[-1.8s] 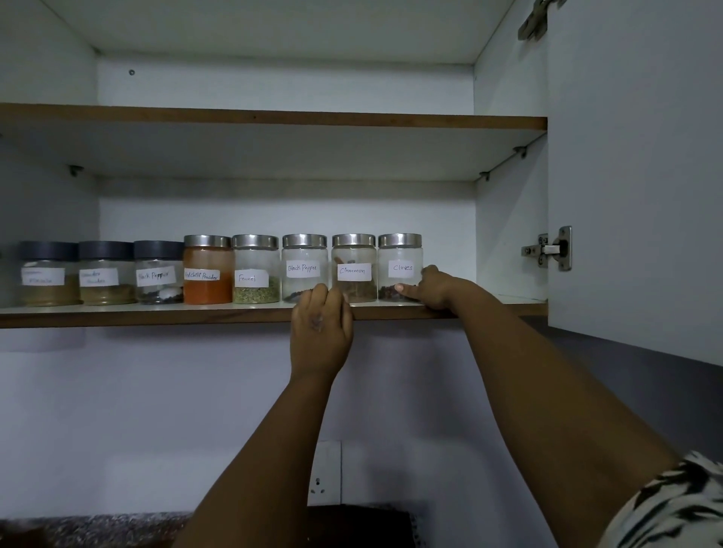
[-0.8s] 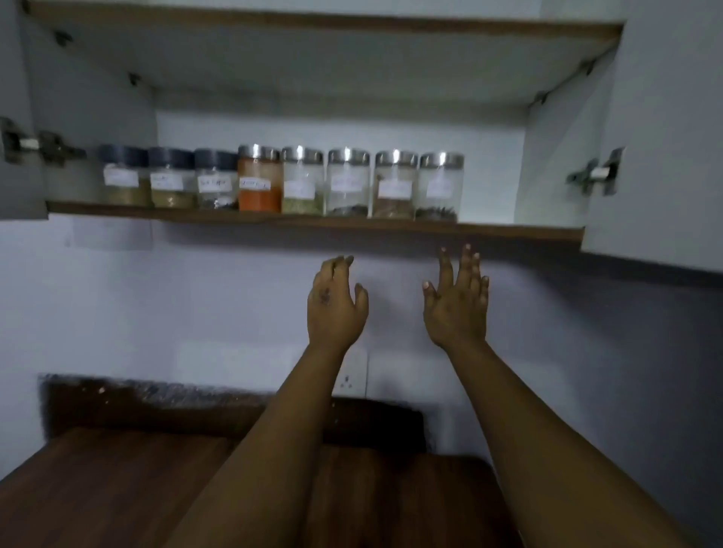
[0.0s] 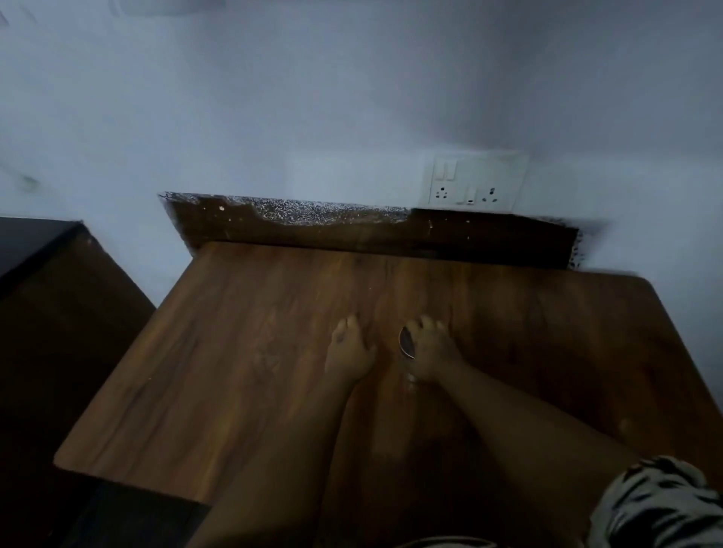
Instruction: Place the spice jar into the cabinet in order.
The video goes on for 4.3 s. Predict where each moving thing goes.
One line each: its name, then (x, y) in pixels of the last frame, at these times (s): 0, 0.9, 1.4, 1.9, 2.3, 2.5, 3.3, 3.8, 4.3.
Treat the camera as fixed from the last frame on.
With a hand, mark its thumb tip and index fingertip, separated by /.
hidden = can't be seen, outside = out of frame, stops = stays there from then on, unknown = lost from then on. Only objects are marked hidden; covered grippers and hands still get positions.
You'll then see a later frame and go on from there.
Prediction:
steel-lidded cinnamon jar: (410, 348) (403, 252) (398, 213) (450, 175) (661, 79) outside outside outside outside
left hand: (374, 342)/(355, 313) (419, 290)/(398, 239) (399, 236)/(394, 196) (436, 218)/(431, 158) (620, 141)/(603, 42) outside outside outside outside
right hand: (399, 364)/(407, 320) (395, 221)/(410, 234) (429, 196)/(427, 189) (456, 224)/(484, 142) (636, 146)/outside outside outside outside outside

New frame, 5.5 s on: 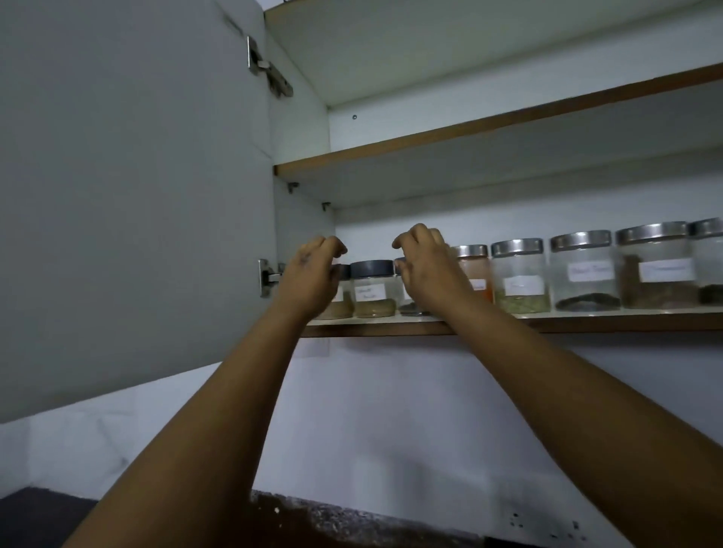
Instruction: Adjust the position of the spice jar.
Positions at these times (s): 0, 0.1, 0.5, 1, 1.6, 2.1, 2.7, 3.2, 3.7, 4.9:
grey-lidded garam masala jar: (338, 294) (338, 294) (331, 296) (356, 293) (349, 293) (342, 286) stops
grey-lidded black pepper jar: (409, 303) (409, 303) (409, 303) (409, 303) (409, 303) (409, 303) (409, 303) (415, 290) stops
steel-lidded red chilli powder jar: (474, 275) (474, 275) (474, 275) (474, 275) (474, 275) (474, 275) (474, 275) (464, 285) stops
left hand: (338, 266)/(341, 252) (320, 261)/(326, 258) (335, 273)/(331, 263) (341, 274)/(341, 269) (341, 273)/(343, 270) (366, 245)/(365, 238) (424, 237)/(435, 227) (420, 268)/(432, 256) (424, 269)/(430, 259) (421, 270)/(424, 256)
right hand: (399, 256)/(395, 241) (393, 255)/(390, 245) (348, 261)/(361, 259) (373, 271)/(378, 269) (372, 269)/(374, 265) (358, 223)/(357, 221) (469, 226)/(451, 220) (447, 251)/(448, 247) (448, 261)/(458, 257) (449, 262)/(452, 245)

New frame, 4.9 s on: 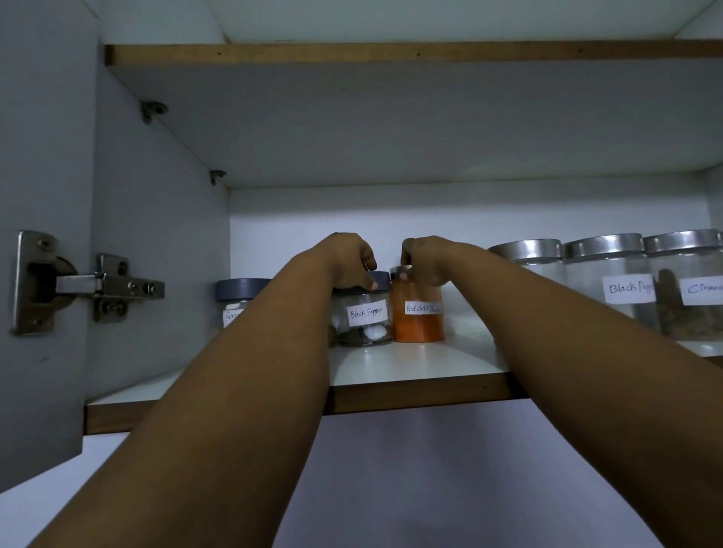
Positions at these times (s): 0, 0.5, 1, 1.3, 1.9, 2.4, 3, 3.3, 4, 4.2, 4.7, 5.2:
steel-lidded red chilli powder jar: (417, 306) (415, 303) (404, 295) stops
steel-lidded fennel jar: (529, 260) (529, 260) (529, 260) (529, 260) (556, 294) (501, 298) (483, 300) (484, 299) (481, 300) (482, 300) (483, 301) (489, 285)
steel-lidded black pepper jar: (613, 282) (613, 282) (613, 282) (613, 282) (613, 291) (555, 295) (527, 297) (524, 298) (522, 299) (523, 299) (518, 298) (535, 307)
left hand: (374, 282)/(373, 263) (385, 257)/(377, 236) (435, 180)/(425, 188) (580, 198)/(562, 186) (548, 246)/(531, 237) (493, 263)/(488, 253) (479, 266)/(472, 259) (481, 263)/(472, 256) (479, 262)/(470, 249) (476, 265)/(471, 256) (483, 261)/(476, 247) (520, 187)/(550, 127)
right hand: (410, 272)/(409, 251) (409, 257)/(403, 235) (563, 152)/(538, 128) (632, 202)/(610, 182) (611, 237)/(581, 233) (554, 251)/(537, 249) (526, 258)/(508, 253) (513, 256)/(500, 245) (501, 255)/(509, 246) (504, 266)/(511, 250) (521, 272)/(509, 246) (578, 194)/(559, 164)

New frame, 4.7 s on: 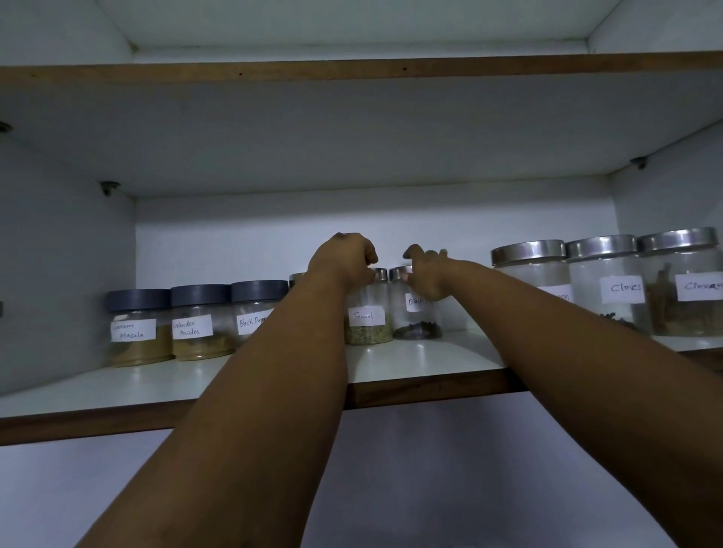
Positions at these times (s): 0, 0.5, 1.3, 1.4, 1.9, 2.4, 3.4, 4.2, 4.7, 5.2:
steel-lidded black pepper jar: (415, 304) (430, 304) stops
steel-lidded cinnamon jar: (534, 271) (534, 271) (527, 298) (519, 298) (474, 301) (466, 300) stops
steel-lidded cloves jar: (608, 284) (608, 284) (616, 289) (602, 291) (528, 295) (515, 295) stops
steel-lidded cinnamon jar: (683, 282) (683, 282) (683, 282) (683, 282) (683, 282) (683, 282) outside (599, 290) (607, 289) (675, 282)
left hand: (374, 269)/(372, 254) (379, 199)/(400, 141) (560, 238)/(546, 238) (547, 246)/(537, 240) (482, 264)/(486, 259) (474, 262)/(474, 255) (715, 324)/(697, 359) (710, 324)/(679, 345) (709, 324)/(681, 345) (706, 326)/(673, 346)
right hand: (417, 278)/(412, 252) (432, 206)/(413, 177) (617, 227)/(586, 226) (604, 233)/(579, 231) (529, 260)/(516, 254) (509, 264)/(500, 254) (687, 226)/(671, 229) (580, 260)/(556, 249) (571, 251)/(563, 237) (598, 258)/(580, 229)

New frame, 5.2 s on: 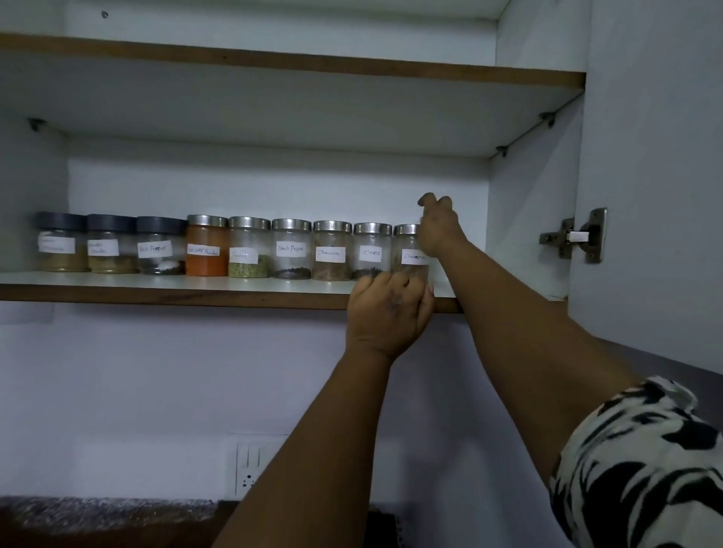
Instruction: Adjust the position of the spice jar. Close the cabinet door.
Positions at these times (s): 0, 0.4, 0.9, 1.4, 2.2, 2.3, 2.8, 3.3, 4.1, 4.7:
right-hinged wooden cabinet door: (653, 181) (653, 181) (653, 181) outside outside outside (440, 35) (423, 68) (388, 2) (388, 2)
left hand: (420, 282)/(408, 295) (418, 307)/(414, 288) (338, 371)/(290, 277) unknown
right hand: (427, 229)/(423, 204) (451, 272)/(457, 279) (399, 360)/(421, 299) unknown

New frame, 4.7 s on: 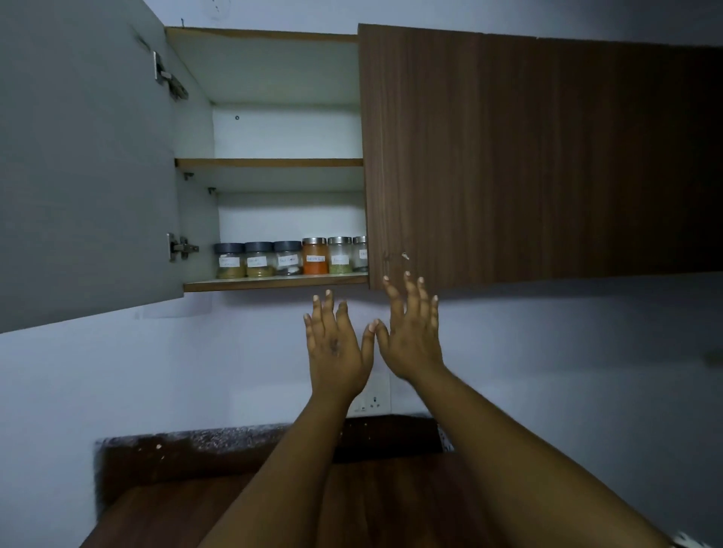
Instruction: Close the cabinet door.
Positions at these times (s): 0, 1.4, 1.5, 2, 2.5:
left-hinged wooden cabinet door: (86, 158) outside outside (188, 147) (256, 179)
left hand: (369, 326)/(343, 304) outside outside/(14, 311) (301, 313)/(291, 285) (356, 305)/(352, 281)
right hand: (376, 318)/(388, 277) outside outside (293, 314)/(299, 265) (362, 311)/(367, 278)

